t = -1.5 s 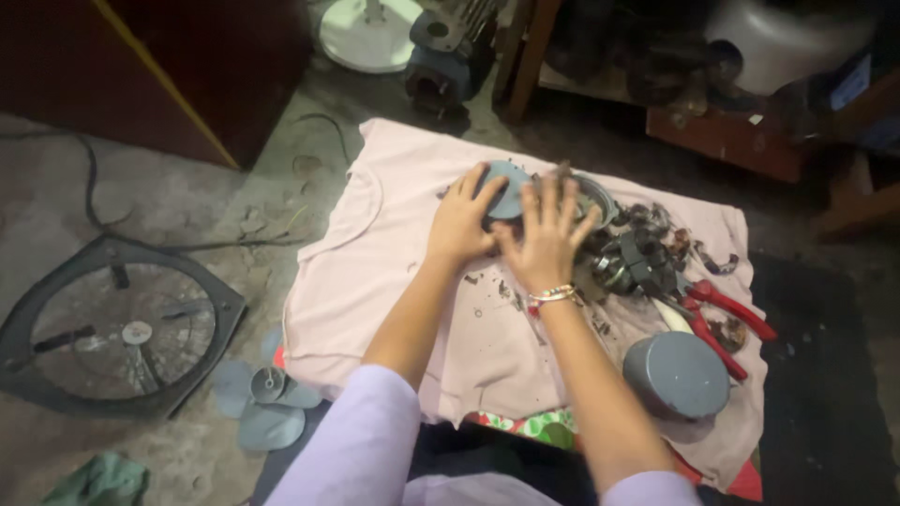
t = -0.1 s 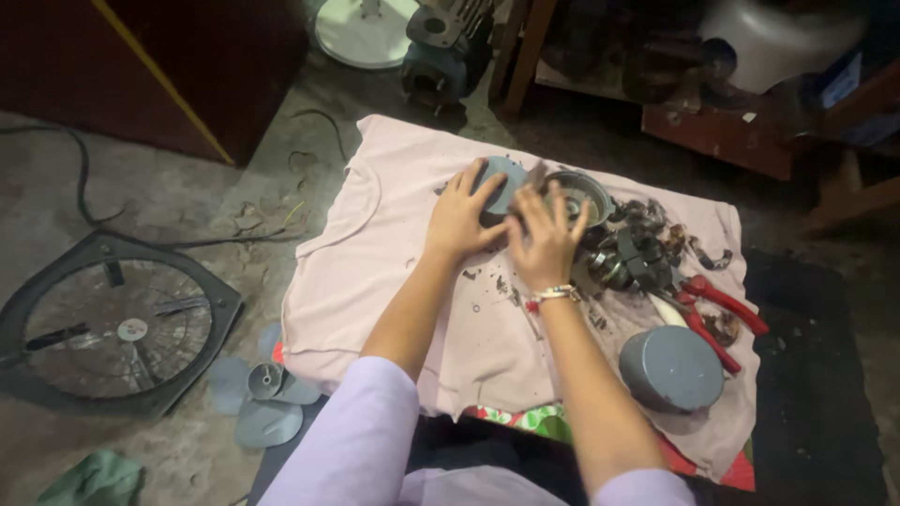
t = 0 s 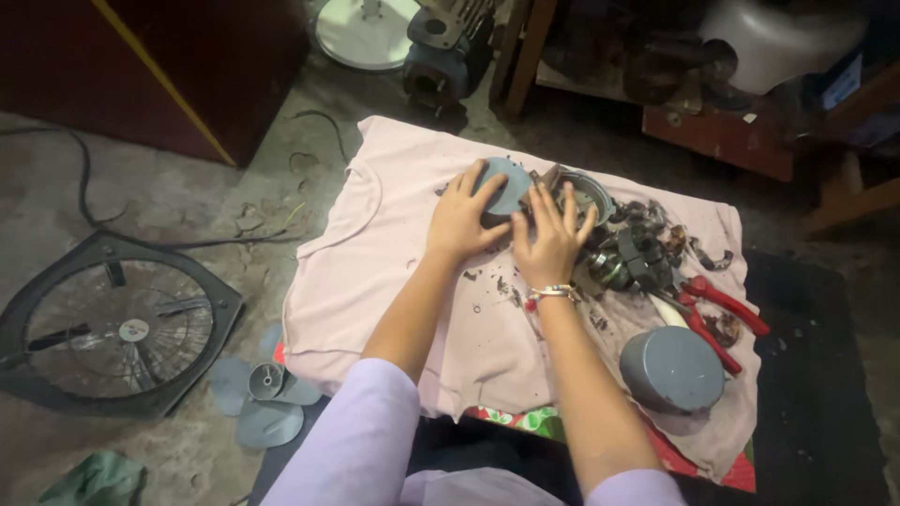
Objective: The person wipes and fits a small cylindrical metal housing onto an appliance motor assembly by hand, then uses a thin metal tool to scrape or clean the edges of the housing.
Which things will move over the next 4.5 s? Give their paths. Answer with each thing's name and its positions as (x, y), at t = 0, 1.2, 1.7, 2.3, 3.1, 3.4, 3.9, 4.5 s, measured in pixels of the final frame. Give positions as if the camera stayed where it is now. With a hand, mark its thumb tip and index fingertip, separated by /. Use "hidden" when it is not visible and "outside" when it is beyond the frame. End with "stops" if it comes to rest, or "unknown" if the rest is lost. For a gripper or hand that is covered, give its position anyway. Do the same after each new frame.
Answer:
thin brown scraping strip: (548, 181) (534, 185) (500, 176) (512, 174) (524, 168) (506, 177) (488, 182) (514, 177)
left hand: (508, 226)/(500, 176) (505, 232)/(500, 177) (504, 215)/(471, 149) (503, 225)/(469, 155) (504, 224)/(469, 157) (507, 225)/(469, 155) (497, 216)/(465, 154) (498, 228)/(466, 162)
right hand: (511, 216)/(522, 187) (506, 227)/(513, 195) (496, 226)/(498, 200) (501, 225)/(509, 199) (489, 224)/(505, 187) (492, 224)/(500, 195) (489, 231)/(496, 200) (496, 222)/(508, 195)

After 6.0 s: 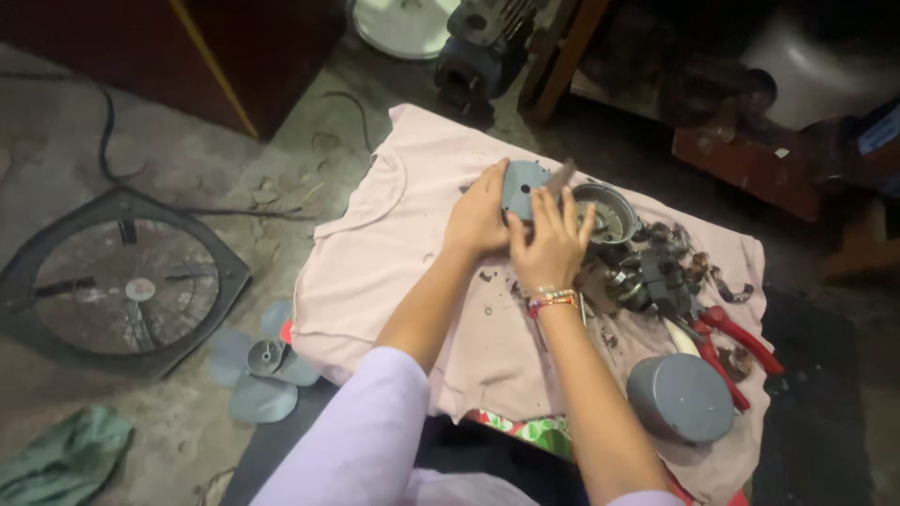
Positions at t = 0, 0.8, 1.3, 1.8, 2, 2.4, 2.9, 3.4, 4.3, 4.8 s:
thin brown scraping strip: (558, 179) (549, 176) (549, 162) (535, 178) (536, 164) (547, 163) (545, 180) (550, 174) (548, 179) hidden
left hand: (524, 223)/(501, 157) (520, 213)/(502, 157) (518, 209)/(500, 158) (507, 208)/(501, 159) (508, 205)/(501, 160) (513, 206)/(501, 160) (518, 217)/(505, 156) (515, 226)/(496, 164) (511, 225)/(494, 157) (508, 223)/(499, 161)
right hand: (514, 218)/(532, 194) (512, 205)/(519, 194) (513, 187)/(521, 178) (497, 220)/(512, 197) (480, 211)/(509, 179) (497, 204)/(518, 181) (490, 211)/(519, 193) (487, 204)/(523, 186) (505, 223)/(520, 198) (500, 227)/(524, 200)

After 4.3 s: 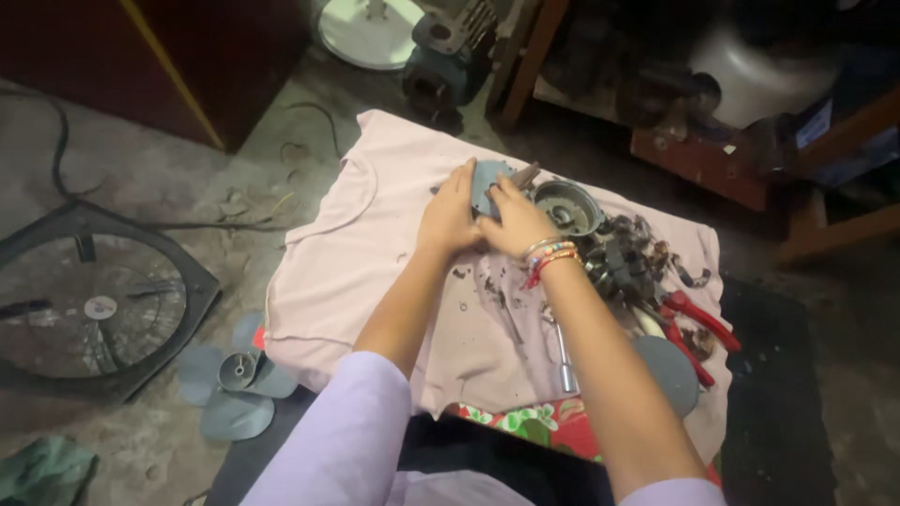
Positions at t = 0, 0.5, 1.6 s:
right hand: (483, 220)/(497, 196) (478, 224)/(501, 198) (461, 219)/(498, 211)

